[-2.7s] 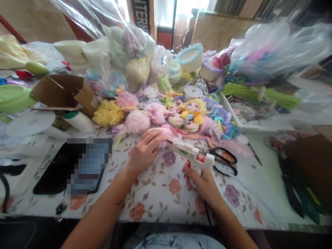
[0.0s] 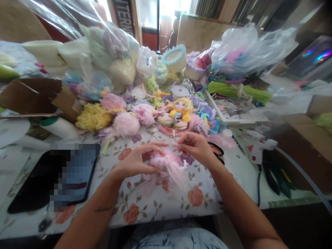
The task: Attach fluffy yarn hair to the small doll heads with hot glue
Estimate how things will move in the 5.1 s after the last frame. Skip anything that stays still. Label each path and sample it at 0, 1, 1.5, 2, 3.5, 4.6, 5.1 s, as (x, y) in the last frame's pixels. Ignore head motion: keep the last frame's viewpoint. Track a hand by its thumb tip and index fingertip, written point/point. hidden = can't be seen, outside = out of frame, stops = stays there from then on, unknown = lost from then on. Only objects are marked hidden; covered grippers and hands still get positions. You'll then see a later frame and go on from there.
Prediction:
doll head with fluffy pink yarn hair: (166, 163) (165, 161) (163, 160) (162, 161) (160, 158) (164, 155) (164, 155)
left hand: (161, 171)/(164, 156) (163, 165)/(164, 149) (162, 167)/(164, 151) (161, 166)/(164, 150) (160, 162)/(162, 148) (163, 162)/(165, 150) (163, 162)/(165, 149)
right hand: (175, 146)/(179, 145) (162, 146)/(160, 142) (157, 142)/(159, 144) (161, 145)/(160, 143) (164, 135)/(164, 139) (169, 145)/(169, 148) (169, 147)/(167, 148)

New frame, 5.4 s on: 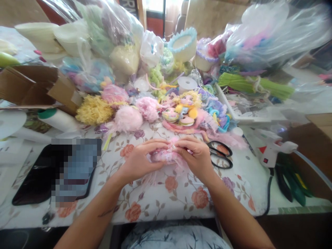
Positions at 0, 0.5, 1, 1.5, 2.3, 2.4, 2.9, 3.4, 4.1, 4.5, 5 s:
left hand: (167, 162)/(169, 148) (168, 161)/(170, 148) (167, 161)/(170, 146) (167, 158)/(165, 141) (166, 155)/(164, 136) (165, 155)/(164, 133) (166, 155)/(169, 134) (166, 155)/(168, 135) (167, 156)/(170, 139) (167, 156)/(168, 133) (168, 154)/(160, 128)
right hand: (174, 147)/(172, 149) (173, 148)/(171, 150) (173, 147)/(172, 148) (169, 146)/(170, 146) (167, 141)/(167, 139) (167, 141)/(166, 139) (166, 141)/(166, 139) (172, 142)/(171, 136) (172, 141)/(172, 139) (167, 141)/(166, 141) (170, 141)/(172, 144)

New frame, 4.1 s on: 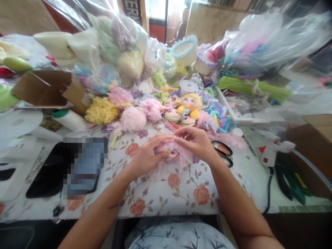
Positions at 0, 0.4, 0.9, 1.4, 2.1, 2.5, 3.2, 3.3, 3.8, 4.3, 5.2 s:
doll head with fluffy pink yarn hair: (170, 150) (169, 151) (169, 151) (168, 153) (167, 159) (166, 161) (167, 163) (167, 162) (169, 149) (173, 141) (181, 140)
left hand: (170, 153)/(173, 137) (170, 153)/(171, 132) (171, 152)/(163, 128) (172, 155)/(167, 132) (172, 160)/(170, 134) (172, 162)/(168, 135) (172, 165)/(171, 136) (172, 165)/(171, 136) (170, 149)/(162, 127) (170, 141)/(155, 121) (177, 126)/(171, 130)
right hand: (175, 139)/(175, 137) (170, 139)/(170, 139) (173, 139)/(175, 142) (175, 137)/(172, 137) (172, 143)/(178, 150) (172, 144)/(177, 150) (172, 147)/(178, 153) (172, 147)/(177, 153) (181, 142)/(178, 133) (173, 151)/(173, 134) (177, 145)/(179, 130)

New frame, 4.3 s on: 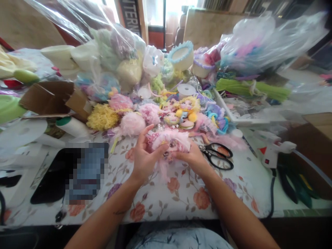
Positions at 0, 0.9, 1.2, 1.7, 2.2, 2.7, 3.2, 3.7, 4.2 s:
doll head with fluffy pink yarn hair: (171, 145) (178, 144) (177, 144) (176, 145) (177, 145) (173, 150) (173, 150) (176, 146) (176, 146)
left hand: (167, 145)/(153, 125) (174, 130)/(168, 134) (171, 131)/(167, 135) (173, 128)/(171, 131) (175, 125)/(173, 128) (177, 130)/(169, 138) (176, 132)/(173, 136) (169, 133)/(170, 130) (169, 132)/(171, 131)
right hand: (170, 155)/(171, 137) (175, 149)/(177, 134) (173, 150)/(176, 134) (174, 151)/(175, 136) (174, 150)/(176, 135) (170, 159)/(171, 145) (171, 158)/(172, 146) (173, 153)/(174, 137) (173, 153)/(174, 136)

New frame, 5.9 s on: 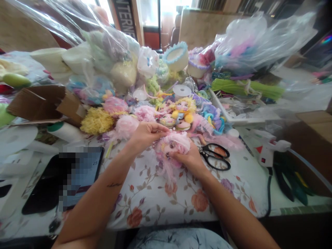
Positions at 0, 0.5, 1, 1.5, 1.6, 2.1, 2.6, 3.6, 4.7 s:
left hand: (169, 134)/(169, 131) (168, 134)/(169, 127) (168, 134)/(168, 131) (171, 135)/(171, 127) (173, 135)/(172, 129) (171, 132)/(172, 126) (170, 132)/(168, 129) (169, 126)/(169, 121) (170, 131)/(170, 127)

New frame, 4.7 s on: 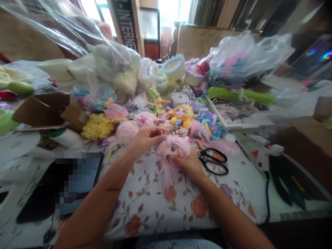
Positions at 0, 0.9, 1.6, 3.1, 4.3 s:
doll head with fluffy pink yarn hair: (173, 150) (170, 154) (168, 155) (170, 152) (185, 143)
left hand: (169, 136)/(169, 132) (171, 140)/(169, 137) (170, 144)/(170, 141) (169, 138)/(169, 134) (164, 124)/(161, 116)
right hand: (170, 156)/(174, 142) (166, 160)/(171, 142) (165, 163)/(169, 147) (167, 158)/(171, 140) (183, 145)/(182, 132)

